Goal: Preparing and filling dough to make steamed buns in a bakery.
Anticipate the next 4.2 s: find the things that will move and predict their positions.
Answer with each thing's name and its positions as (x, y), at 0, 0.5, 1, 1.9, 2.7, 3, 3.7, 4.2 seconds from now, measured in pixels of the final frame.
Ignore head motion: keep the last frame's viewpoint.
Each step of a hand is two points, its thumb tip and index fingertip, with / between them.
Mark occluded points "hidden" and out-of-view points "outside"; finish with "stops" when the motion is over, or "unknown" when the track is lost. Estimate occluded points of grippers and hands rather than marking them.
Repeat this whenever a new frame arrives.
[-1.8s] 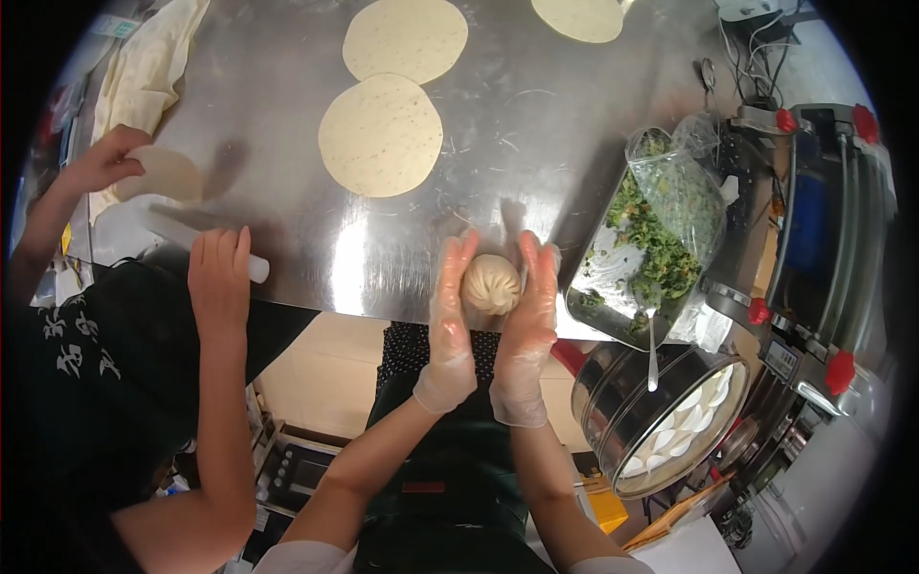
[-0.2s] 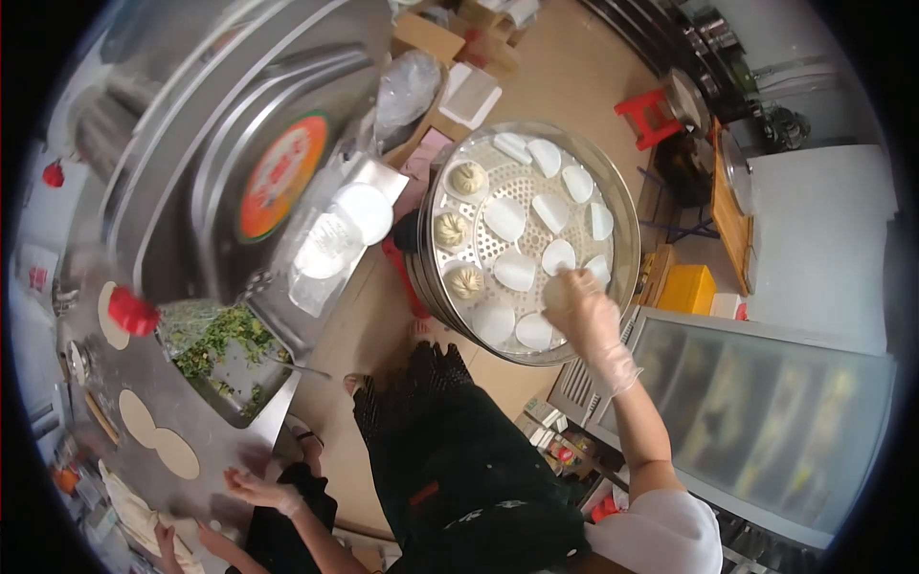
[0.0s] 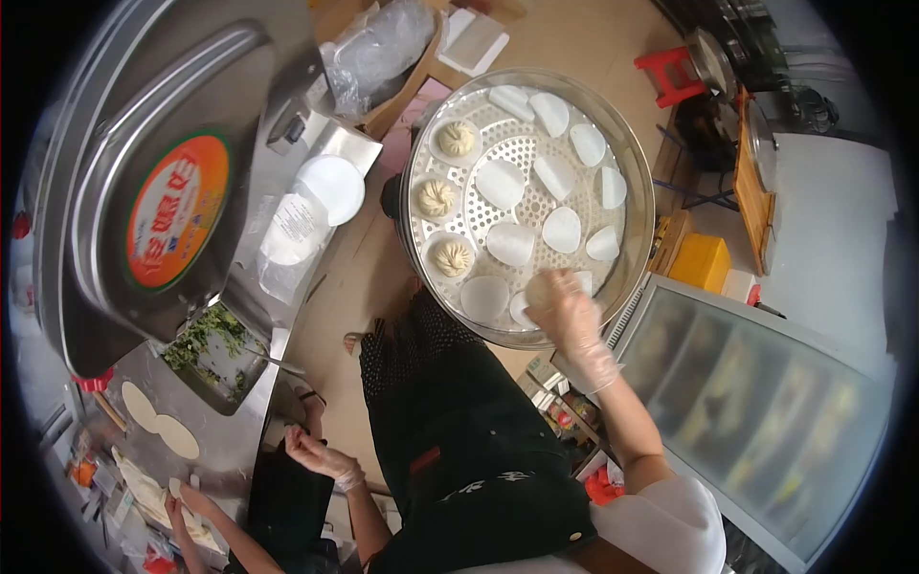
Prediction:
pleated steamed bun: (543, 291) (486, 297) stops
round dough wrapper for a bun: (109, 319) (109, 319) (109, 319) (109, 319) (120, 302) (132, 295) (138, 383) (171, 437)
metal filling spoon: (276, 362) (276, 362) (276, 362) (276, 362) hidden hidden hidden (308, 319)
left hand: (299, 440)/(290, 431) (311, 441)/(300, 431) (302, 465)/(291, 454) (275, 451)/(267, 451) (193, 414)/(190, 410) (192, 402)/(190, 399) (137, 376)/(127, 351) (159, 432)/(151, 398)
right hand: (529, 314)/(542, 272) (476, 322)/(489, 276) (509, 318)/(520, 283) (313, 388)/(292, 362) (120, 273)/(118, 256) (130, 265)/(130, 252) (164, 394)/(149, 390) (320, 337)/(334, 311)

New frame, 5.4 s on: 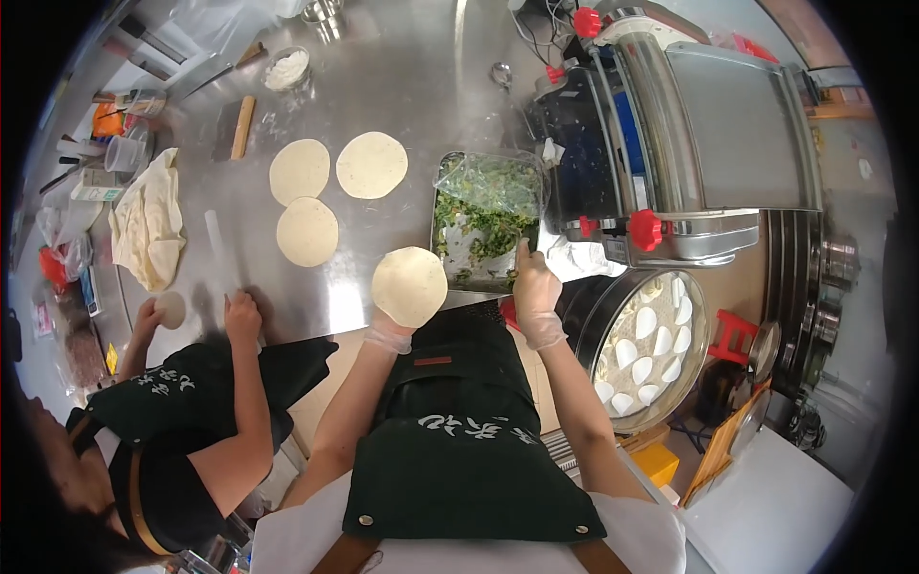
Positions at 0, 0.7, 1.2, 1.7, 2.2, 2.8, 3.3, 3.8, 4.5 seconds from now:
round dough wrapper for a bun: (409, 286) (408, 286) (404, 259) (470, 244) (462, 250) (460, 249) (404, 269) (402, 281) (407, 295)
metal filling spoon: (517, 261) (489, 287) (493, 270) (499, 253) (503, 250) (489, 262) (485, 278) (479, 248) (470, 242)
left hand: (385, 268)/(411, 256) (387, 265)/(412, 254) (385, 241)/(410, 228) (449, 214)/(476, 207) (456, 214)/(477, 212) (454, 213)/(466, 220) (390, 236)/(392, 257) (392, 250)/(395, 271) (399, 264)/(401, 282)
right hand: (526, 268)/(521, 250) (508, 296)/(496, 279) (506, 291)/(497, 276) (505, 296)/(505, 263) (515, 304)/(507, 265) (507, 308)/(495, 273) (499, 285)/(493, 272) (489, 280)/(481, 254) (479, 269)/(471, 248)

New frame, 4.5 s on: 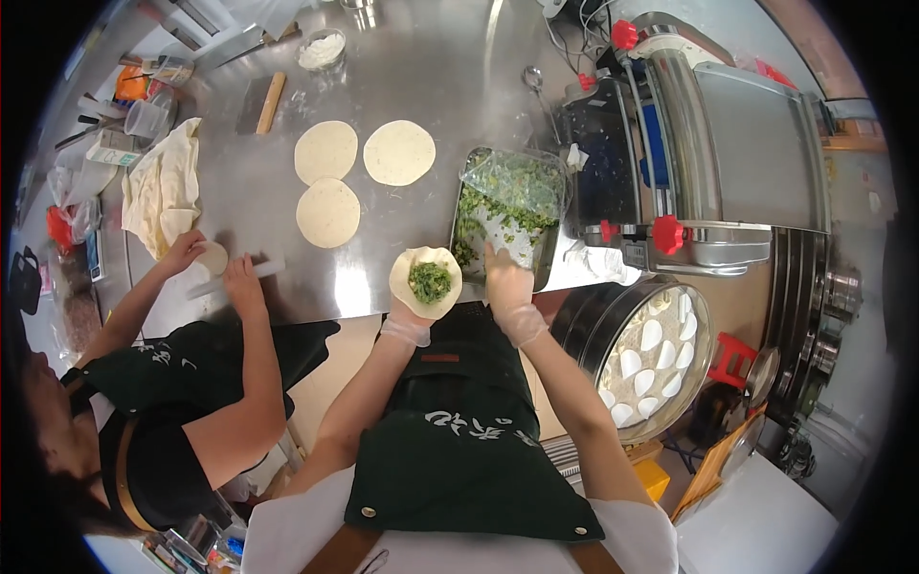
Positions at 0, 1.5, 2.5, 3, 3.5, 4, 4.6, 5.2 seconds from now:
round dough wrapper for a bun: (427, 281) (492, 236) (475, 221) (486, 228) (494, 226) (488, 229) (473, 235) (499, 252)
metal filling spoon: (488, 238) (509, 256) (529, 241) (511, 252) (516, 241) (526, 238) (539, 259) hidden
left hand: (418, 252)/(419, 270) (493, 209)/(506, 208) (471, 187)/(489, 189) (469, 188)/(500, 193) (486, 194)/(512, 194) (476, 192)/(500, 194) (462, 196)/(487, 203) (462, 209)/(517, 203)
right hand: (495, 266)/(489, 244) (521, 295)/(520, 257) (539, 286)/(537, 254) (523, 295)/(518, 263) (526, 287)/(525, 247) (535, 290)/(530, 254) (541, 283)/(548, 258) (531, 292)/(543, 289)

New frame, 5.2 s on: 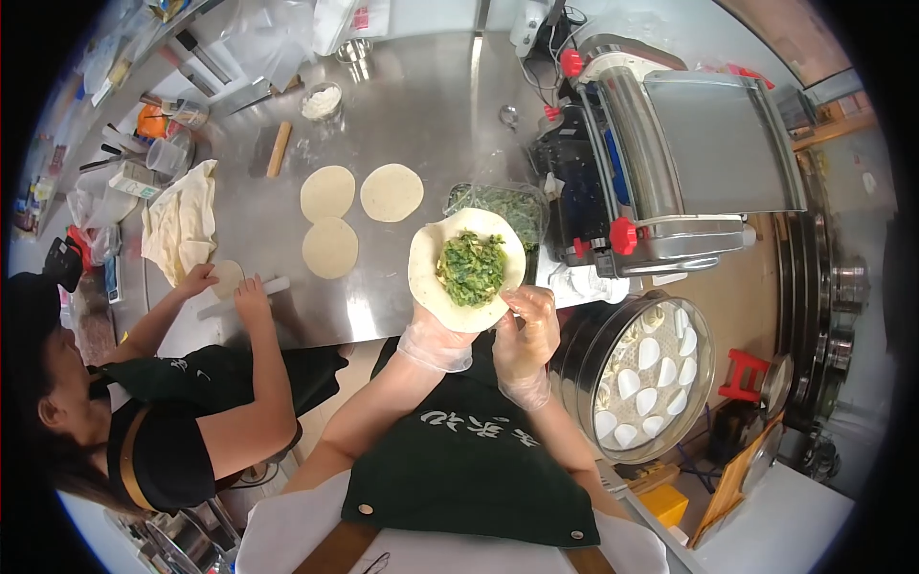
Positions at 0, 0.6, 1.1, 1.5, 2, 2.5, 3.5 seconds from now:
round dough wrapper for a bun: (467, 268) (476, 290) (484, 294) (488, 292) (489, 293) (493, 291) (486, 304)
left hand: (432, 234)/(478, 225) (481, 296)/(484, 259) (494, 311)/(497, 271) (500, 318)/(502, 269) (504, 312)/(513, 276) (508, 301)/(510, 270) (507, 313)/(514, 273)
right hand: (501, 305)/(507, 299) (512, 320)/(524, 311) (529, 323)/(531, 293) (527, 327)/(534, 298) (523, 321)/(538, 301) (522, 317)/(528, 294) (517, 325)/(519, 310)

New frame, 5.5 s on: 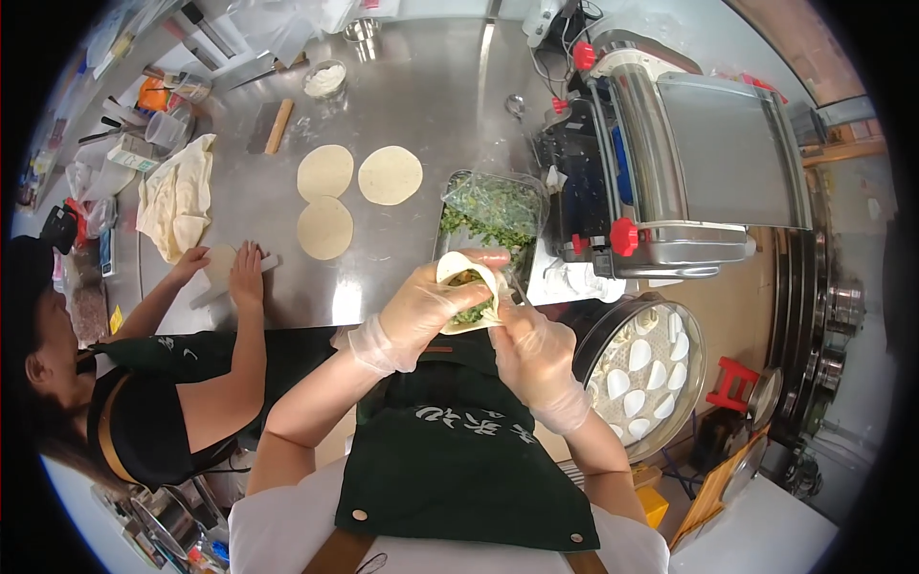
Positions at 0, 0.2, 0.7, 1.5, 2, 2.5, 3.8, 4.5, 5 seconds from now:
round dough wrapper for a bun: (468, 291) (480, 294) (477, 279) (473, 284) (474, 288) (484, 293) (498, 285) (500, 285) (487, 283)
left hand: (487, 289)/(502, 267) (494, 292)/(511, 271) (466, 267)/(484, 240) (488, 294)/(492, 253) (493, 291)/(500, 256) (492, 296)/(512, 265) (496, 291)/(509, 249) (499, 299)/(517, 251) (442, 246)/(499, 240)

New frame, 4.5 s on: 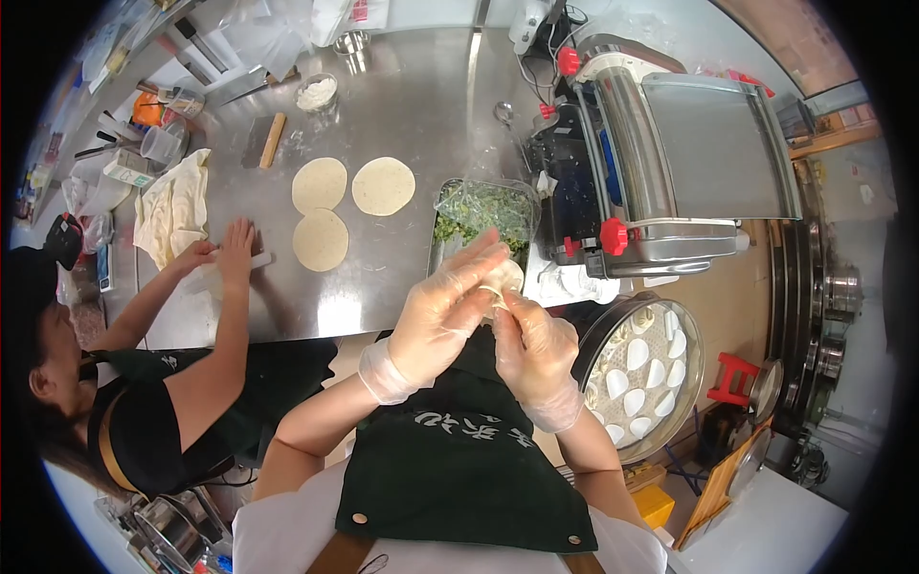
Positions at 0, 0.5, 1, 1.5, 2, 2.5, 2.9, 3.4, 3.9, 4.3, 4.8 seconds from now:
round dough wrapper for a bun: (494, 288) (481, 287) (495, 296) (522, 320) (536, 301) (524, 307) (453, 341) (383, 324) (373, 291) (379, 290) (382, 290)
left hand: (493, 302)/(509, 254) (436, 252)/(491, 244) (485, 236)/(522, 276) (508, 240)/(570, 287) (486, 273)/(546, 261) (487, 289)/(538, 269) (421, 309)/(482, 305) (333, 315)/(376, 288) (356, 323)/(359, 277) (356, 316)/(364, 273) (364, 309)/(366, 277)
right hand: (501, 309)/(509, 293) (503, 310)/(513, 296) (521, 321)/(522, 305) (533, 336)/(541, 316) (536, 323)/(561, 293) (532, 332)/(550, 312) (473, 354)/(473, 347) (382, 350)/(392, 291) (392, 303)/(410, 260) (400, 296)/(409, 259) (409, 292)/(412, 257)

